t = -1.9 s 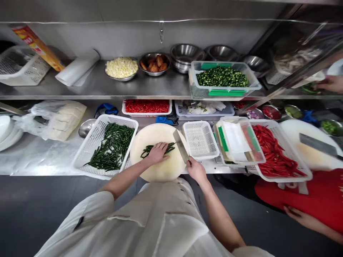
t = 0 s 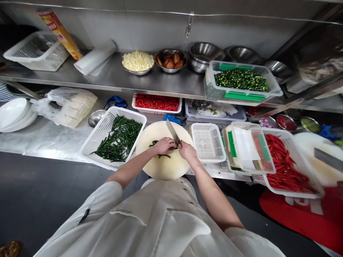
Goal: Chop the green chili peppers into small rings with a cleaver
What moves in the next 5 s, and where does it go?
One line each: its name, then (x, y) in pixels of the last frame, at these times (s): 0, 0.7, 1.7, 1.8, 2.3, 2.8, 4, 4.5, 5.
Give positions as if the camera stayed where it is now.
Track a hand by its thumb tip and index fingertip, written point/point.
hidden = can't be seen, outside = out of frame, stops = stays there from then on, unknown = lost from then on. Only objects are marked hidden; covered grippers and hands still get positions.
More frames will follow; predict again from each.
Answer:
steel cleaver: (174, 133) (170, 134) (166, 135) (167, 135) (163, 135) (161, 135) (156, 137) (160, 142) (166, 147)
left hand: (173, 151)/(176, 148) (170, 157)/(172, 151) (167, 153)/(168, 150) (167, 153)/(168, 150) (165, 153)/(166, 150) (163, 152)/(164, 148) (161, 155)/(162, 151) (162, 142)/(162, 141) (170, 133)/(169, 131)
right hand: (180, 145)/(180, 146) (177, 147)/(177, 147) (173, 148)/(174, 149) (173, 148)/(174, 148) (171, 149)/(172, 149) (169, 146)/(169, 147) (165, 149)/(166, 150) (166, 152)/(166, 153) (170, 154)/(169, 156)

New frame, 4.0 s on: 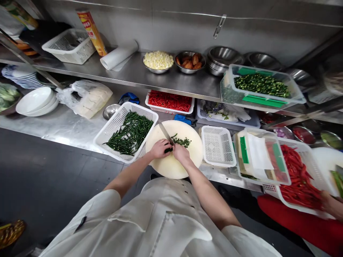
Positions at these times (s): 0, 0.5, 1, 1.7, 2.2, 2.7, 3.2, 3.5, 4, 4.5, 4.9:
steel cleaver: (167, 135) (170, 140) (175, 146) (178, 132) (174, 131) (171, 132) (171, 134) (166, 134) (177, 133) (171, 133) (169, 133)
bunch of green chili peppers: (174, 144) (172, 146) (171, 146) (168, 149) (167, 150) (166, 149) (167, 148) (167, 149) (174, 146) stops
left hand: (170, 153)/(172, 149) (173, 140)/(173, 139) (180, 132)/(179, 131) (172, 142)/(173, 142) (172, 143)/(172, 143) (167, 141)/(168, 140) (168, 152)/(166, 144) (169, 154)/(168, 149) (174, 152)/(174, 148) stops
right hand: (175, 148)/(175, 149) (176, 150)/(175, 151) (180, 153)/(178, 154) (184, 145)/(183, 145) (179, 142)/(178, 142) (177, 142)/(177, 143) (177, 145)/(176, 145) (174, 145)/(174, 145) (183, 144)/(182, 145) (181, 148)/(180, 148) (178, 146)/(178, 148)

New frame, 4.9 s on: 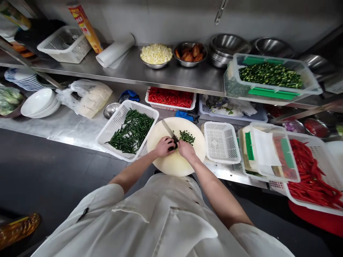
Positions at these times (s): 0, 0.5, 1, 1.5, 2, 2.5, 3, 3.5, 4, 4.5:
steel cleaver: (170, 131) (170, 134) (165, 132) (169, 137) (172, 137) (180, 136) (173, 131) stops
left hand: (174, 151)/(175, 147) (173, 151)/(173, 148) (172, 153)/(172, 150) (170, 153)/(171, 151) (172, 152)/(169, 140) (176, 149)/(176, 140) (176, 148)/(176, 146) (175, 150)/(176, 148) (183, 159)/(183, 156) (174, 152)/(174, 148)
right hand: (180, 144)/(180, 145) (178, 145)/(178, 146) (175, 145)/(176, 147) (176, 149)/(177, 150) (180, 148)/(178, 149) (188, 149)/(188, 149) (182, 145)/(182, 146) (179, 145)/(180, 146) (179, 142)/(179, 143) (181, 144)/(181, 146)

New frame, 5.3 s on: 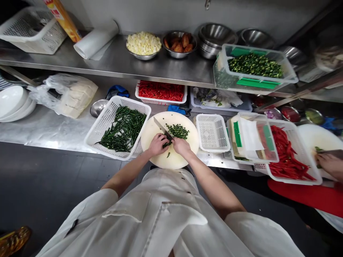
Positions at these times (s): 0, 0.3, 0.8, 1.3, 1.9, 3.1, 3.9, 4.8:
steel cleaver: (163, 129) (163, 128) (162, 129) (159, 130) (159, 131) (157, 133) (156, 135) (152, 142)
left hand: (169, 145)/(169, 143) (169, 145)/(169, 143) (168, 146)/(168, 145) (167, 149)/(167, 147) (165, 149)/(167, 148) (165, 149)/(165, 149) (161, 153)/(161, 154) (155, 156)/(156, 155)
right hand: (173, 141)/(174, 142) (172, 138)/(173, 140) (171, 140)/(171, 141) (169, 142)/(170, 144) (167, 142)/(168, 144) (167, 146)/(168, 147) (165, 148)/(166, 149) (162, 154)/(163, 156)

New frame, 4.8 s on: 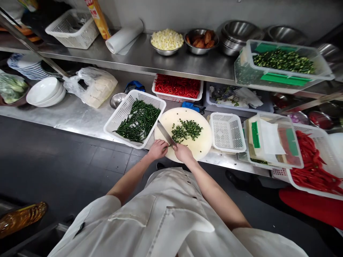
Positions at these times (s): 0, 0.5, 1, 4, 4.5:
steel cleaver: (166, 134) (167, 138) (172, 135) (227, 132) (194, 133)
left hand: (167, 148)/(168, 147) (165, 149)/(167, 148) (173, 147)/(174, 147) (207, 135)/(203, 130) (188, 134)/(180, 123)
right hand: (175, 147)/(175, 149) (175, 149)/(174, 152) (181, 147)/(181, 149) (229, 143)/(228, 148) (206, 144)/(206, 147)

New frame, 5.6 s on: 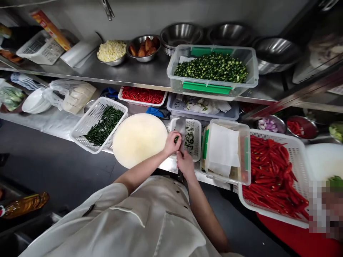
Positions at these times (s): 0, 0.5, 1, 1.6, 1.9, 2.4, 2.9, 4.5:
steel cleaver: (181, 133) (194, 139) (174, 138) (156, 138) (154, 136) (151, 138) (157, 140) (186, 148)
bunch of green chili peppers: hidden hidden hidden hidden (114, 121) (105, 120) (138, 139) (139, 138)
left hand: (179, 137)/(180, 136) (163, 152)/(163, 148) (131, 134)/(133, 132) (126, 123)/(124, 114) (118, 125)/(118, 119) (112, 124)/(113, 115) (139, 144)/(140, 133) (171, 138)/(173, 138)
right hand: (177, 151)/(176, 155) (192, 153)/(191, 160) unknown

